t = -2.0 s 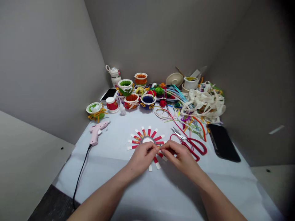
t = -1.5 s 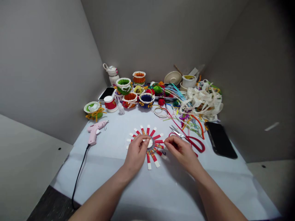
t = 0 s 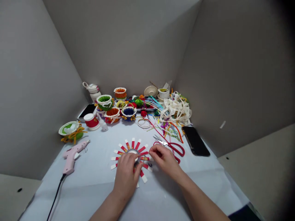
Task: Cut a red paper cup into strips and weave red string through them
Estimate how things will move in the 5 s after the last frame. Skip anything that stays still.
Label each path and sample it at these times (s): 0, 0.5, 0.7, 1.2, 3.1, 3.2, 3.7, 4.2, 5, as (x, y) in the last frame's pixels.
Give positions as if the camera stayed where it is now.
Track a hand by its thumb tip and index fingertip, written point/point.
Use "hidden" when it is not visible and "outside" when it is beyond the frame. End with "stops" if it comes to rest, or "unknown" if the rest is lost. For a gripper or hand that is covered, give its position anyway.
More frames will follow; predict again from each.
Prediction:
bunch of blue and pale pink pipe cleaners: (155, 102) (155, 102) (155, 102) (155, 102) (155, 102) (155, 102) (154, 100) (166, 86) (159, 94)
left hand: (141, 162)/(141, 158) (139, 160)/(141, 162) (137, 162)/(139, 163) (140, 160)/(139, 159) (139, 160)/(139, 165) (139, 160)/(140, 165) (140, 162)/(140, 166) (140, 162)/(141, 165) (131, 139)/(128, 131)
right hand: (150, 152)/(150, 155) (154, 146)/(154, 149) (151, 148)/(151, 151) (148, 149)/(150, 153) unknown

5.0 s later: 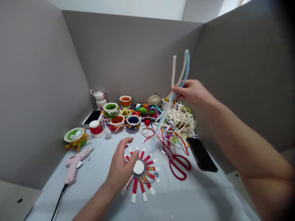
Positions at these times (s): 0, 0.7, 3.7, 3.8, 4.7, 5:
bunch of blue and pale pink pipe cleaners: (163, 105) (155, 114) (162, 113) stops
left hand: (138, 150)/(134, 141) (157, 119)/(156, 124) (127, 149)/(130, 149) (126, 149)/(129, 148) (141, 171)/(147, 169) (155, 181)/(155, 172)

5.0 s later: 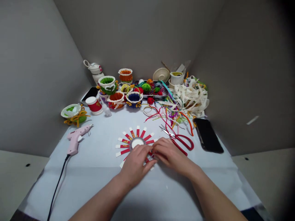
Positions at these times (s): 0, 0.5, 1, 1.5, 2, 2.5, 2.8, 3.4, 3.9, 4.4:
left hand: (153, 158)/(153, 149) (147, 152)/(150, 155) (146, 151)/(146, 153) (147, 152)/(147, 154) (147, 154)/(149, 156) (155, 153)/(158, 146) (154, 151)/(156, 154) (156, 156)/(158, 158) stops
right hand: (153, 155)/(153, 156) (160, 146)/(159, 149) (174, 135)/(171, 134) (200, 139)/(196, 130) (153, 151)/(155, 156) (155, 151)/(156, 154) (171, 130)/(170, 129) (173, 103)/(178, 96) (172, 109)/(177, 100) (205, 98)/(207, 93)

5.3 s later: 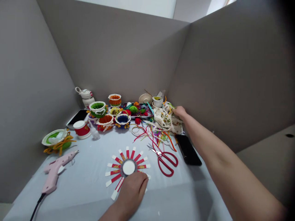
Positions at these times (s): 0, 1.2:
red paper cup cut into strips: (129, 168) (115, 161)
tangle of white lace ribbon: (167, 118) (172, 111)
green pipe cleaner: (173, 110) (183, 82)
left hand: (145, 179)/(148, 181) (183, 104)/(180, 102)
right hand: (170, 109)/(173, 108) (185, 83)/(185, 85)

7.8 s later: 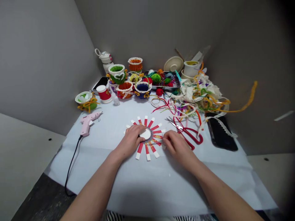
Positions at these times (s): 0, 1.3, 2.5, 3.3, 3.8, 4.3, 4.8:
red string: (165, 107) (165, 107) (160, 107) (161, 100) (167, 114) stops
left hand: (143, 138)/(147, 130) (153, 129)/(154, 129) (151, 130)/(151, 131) (151, 129)/(150, 129) (149, 126)/(149, 126) (149, 127)/(148, 126) (148, 126)/(142, 122)
right hand: (164, 138)/(165, 142) (155, 130)/(154, 132) (162, 106)/(160, 107) (162, 99)/(161, 101) (151, 127)/(150, 130) (153, 129)/(151, 131) (153, 128)/(151, 124)

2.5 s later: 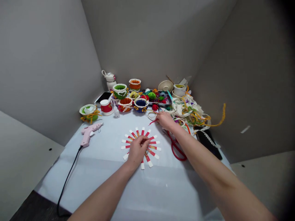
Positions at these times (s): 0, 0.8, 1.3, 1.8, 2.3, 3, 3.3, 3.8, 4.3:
red string: (156, 120) (157, 115) (162, 127) stops
left hand: (149, 141)/(149, 142) (149, 139)/(148, 140) (148, 137)/(147, 137) (147, 137)/(146, 137) (146, 137)/(141, 134) (146, 137)/(144, 136) (147, 138)/(147, 137) (146, 136)/(143, 134) (144, 136)/(140, 131)
right hand: (158, 120)/(156, 121) (158, 114)/(157, 115) (149, 138)/(148, 140) (150, 139)/(149, 142) (150, 139)/(149, 135) (154, 141)/(151, 127) (146, 146)/(145, 130) (148, 139)/(146, 141) (149, 138)/(148, 142)

